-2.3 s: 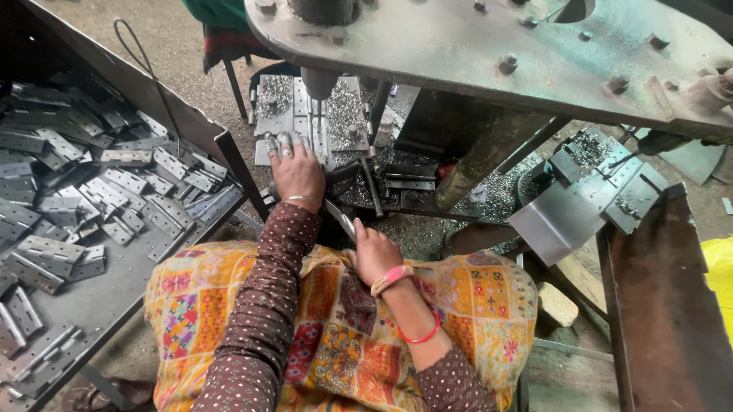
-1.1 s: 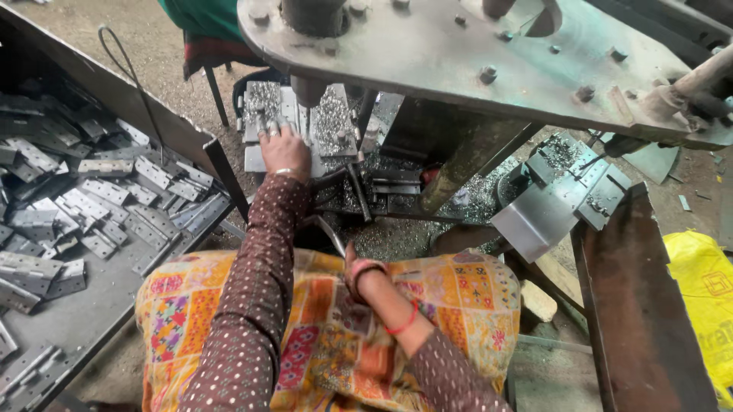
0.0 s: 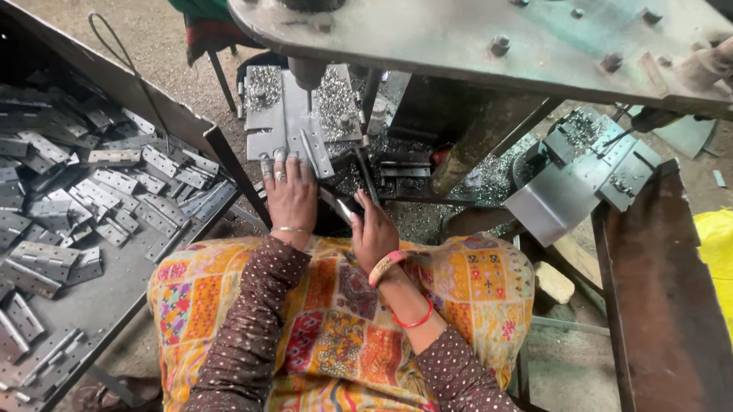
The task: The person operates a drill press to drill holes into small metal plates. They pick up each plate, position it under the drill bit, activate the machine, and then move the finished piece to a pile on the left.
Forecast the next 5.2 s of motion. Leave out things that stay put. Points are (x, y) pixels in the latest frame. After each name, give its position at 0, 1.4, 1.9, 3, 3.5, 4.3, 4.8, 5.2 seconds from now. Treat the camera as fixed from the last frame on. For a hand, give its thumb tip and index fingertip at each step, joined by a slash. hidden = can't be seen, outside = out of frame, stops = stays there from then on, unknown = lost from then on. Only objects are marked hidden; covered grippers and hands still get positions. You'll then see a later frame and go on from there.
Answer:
bent metal lever handle: (340, 207) (338, 214) (337, 222) (339, 220) (315, 217) (313, 213) (322, 204) (329, 201)
steel hinge plate: (307, 154) (301, 122) (297, 112) (289, 90) (298, 94) stops
steel hinge plate: hidden hidden hidden hidden hidden (79, 197) (161, 179) (291, 143)
left hand: (307, 171)/(303, 152) (301, 144)/(297, 131) (307, 143)/(297, 133) (306, 130)/(305, 132) (154, 170)/(126, 163) (103, 203)/(89, 196) (143, 203)/(126, 192) (287, 171)/(269, 151)
right hand: (354, 212)/(361, 188) (366, 273)/(357, 225) (359, 268)/(357, 228) (354, 252)/(367, 250) (340, 232)/(338, 219) (346, 230)/(342, 222) (344, 223)/(340, 216) (345, 219)/(343, 213)

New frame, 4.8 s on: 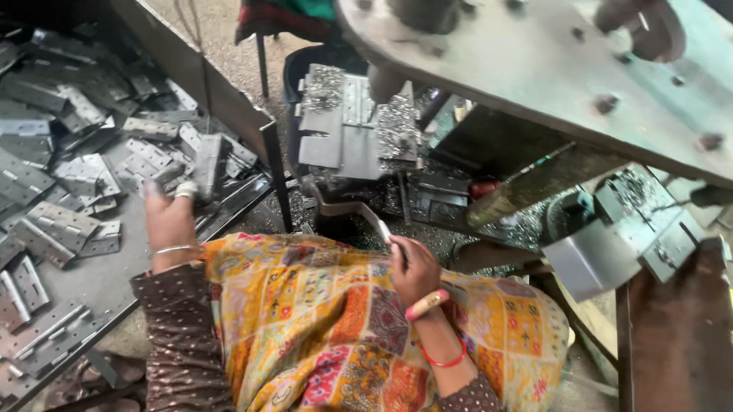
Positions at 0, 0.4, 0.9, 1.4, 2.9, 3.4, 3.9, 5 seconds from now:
bent metal lever handle: (376, 222) (385, 220) (390, 223) (375, 232) (375, 215) (387, 226) (393, 223) (372, 226)
steel hinge plate: (208, 167) (343, 150) (356, 147) (352, 121) (357, 104) (353, 119) (360, 147) (352, 128)
left hand: (187, 190)/(171, 176) (339, 179)/(324, 156) (360, 175)/(355, 157) (355, 156)/(346, 159) (360, 143)/(353, 147) (360, 160)/(355, 157) (370, 153)/(361, 154) (356, 160)/(352, 147)
right hand: (396, 245)/(393, 237) (398, 241)/(397, 235) (397, 241)/(399, 232) (392, 288)/(398, 243) (389, 256)/(399, 243) (394, 244)/(413, 217) (400, 240)/(418, 216) (388, 279)/(393, 246)

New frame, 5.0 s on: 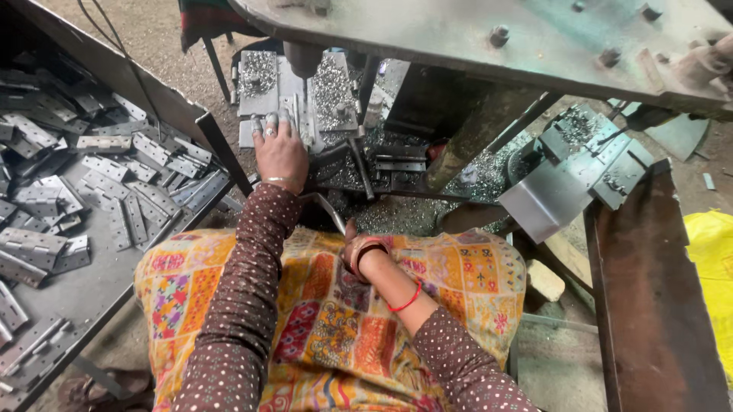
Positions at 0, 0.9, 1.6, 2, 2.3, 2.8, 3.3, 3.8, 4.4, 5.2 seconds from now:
bent metal lever handle: (330, 211) (331, 209) (336, 216) (318, 214) (308, 217) (309, 214) (326, 206) (333, 202) (337, 217) (331, 209)
steel hinge plate: (292, 118) (292, 98) (294, 83) (298, 92) (298, 92) (298, 92) (298, 92) (298, 92) (298, 92) hidden
steel hinge plate: hidden hidden hidden (10, 276) (4, 275) (21, 266) (178, 166) (293, 140) (299, 119) (292, 110)
left hand: (296, 147)/(291, 136) (296, 130)/(290, 127) (300, 133)/(296, 136) (179, 173)/(170, 161) (74, 255)/(22, 253) (55, 251)/(59, 257) (209, 178)/(196, 160) (300, 163)/(284, 139) (299, 142)/(292, 129) (297, 140)/(291, 134)
right hand: (354, 259)/(355, 227) (357, 253)/(358, 228) (343, 266)/(361, 249) (342, 225)/(341, 211) (340, 231)/(333, 223) (339, 229)/(334, 221) (345, 223)/(343, 212) (345, 220)/(344, 209) (356, 265)/(354, 247) (350, 245)/(359, 214)

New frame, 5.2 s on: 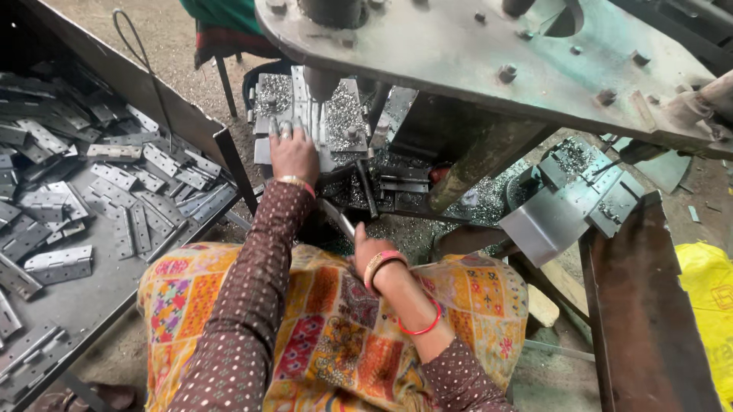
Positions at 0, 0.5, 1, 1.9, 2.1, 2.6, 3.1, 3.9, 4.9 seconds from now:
bent metal lever handle: (338, 217) (338, 217) (342, 219) (341, 215) (343, 214) (336, 226) (336, 220) (337, 224) (319, 222)
steel hinge plate: (307, 118) (304, 111) (311, 98) (313, 145) (312, 145) (303, 133) (304, 116) (307, 110) (307, 102)
left hand: (307, 147)/(302, 142) (306, 145)/(303, 142) (311, 133)/(306, 129) (317, 154)/(310, 147) (325, 174)/(294, 162) (300, 154)/(296, 139) (309, 151)/(304, 156) (308, 150)/(306, 152) (93, 258)/(52, 253)
right hand: (355, 254)/(365, 224) (355, 253)/(367, 230) (354, 247)/(363, 225) (355, 228)/(360, 209) (353, 229)/(358, 211) (356, 264)/(357, 232) (350, 257)/(362, 240) (357, 258)/(364, 234) (355, 236)/(348, 229)

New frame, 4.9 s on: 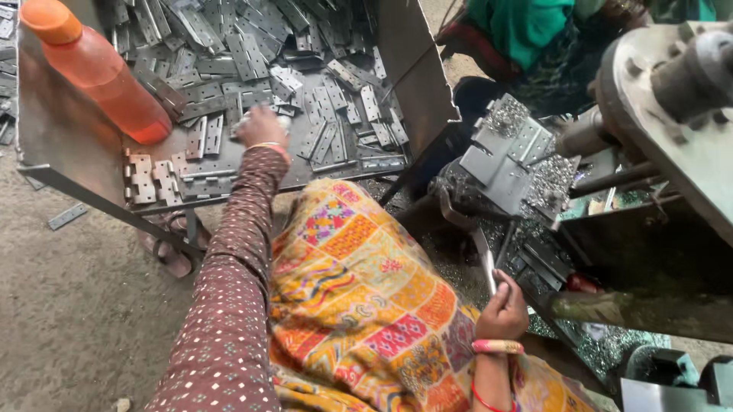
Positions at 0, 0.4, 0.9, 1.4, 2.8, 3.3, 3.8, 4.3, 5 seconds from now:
bent metal lever handle: (481, 245) (479, 243) (486, 248) (502, 251) (471, 244) (474, 255) (481, 253) (484, 253) (472, 251)
steel hinge plate: hidden (220, 131) (234, 125) (489, 128) (522, 159) (523, 159) (528, 152) (531, 143) (543, 133)
left hand: (282, 132)/(263, 108) (247, 136)/(233, 115) (252, 131)/(250, 127) (471, 149)/(487, 133) (508, 187)/(505, 177) (507, 182)/(502, 175) (510, 175)/(505, 168) (513, 168)/(505, 165) (516, 171)/(506, 167)
right hand: (506, 282)/(501, 270) (506, 282)/(498, 270) (507, 280)/(500, 269) (513, 284)/(509, 274) (471, 286)/(482, 275) (474, 293)/(479, 291) (480, 292)/(486, 287) (472, 302)/(487, 294) (456, 302)/(468, 296)

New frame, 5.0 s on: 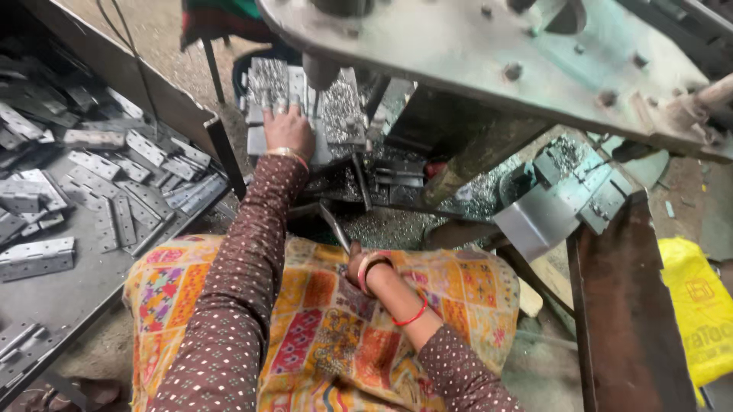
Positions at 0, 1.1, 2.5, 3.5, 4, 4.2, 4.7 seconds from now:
bent metal lever handle: (333, 224) (345, 218) (333, 232) (343, 232) (316, 226) stops
steel hinge plate: (302, 92) (313, 146) (302, 124) (298, 101) (284, 114) stops
steel hinge plate: hidden hidden hidden hidden (20, 271) (56, 262) (110, 268)
left hand: (308, 137)/(300, 138) (304, 161)/(299, 138) (302, 153)/(298, 146) (312, 141)/(309, 146) (73, 244)/(27, 243) (61, 267)/(12, 256) (92, 254)/(72, 241)
right hand: (350, 275)/(358, 260) (358, 233)/(360, 215) (349, 251)/(363, 255) (354, 258)/(365, 262) (349, 242)/(343, 231) stops

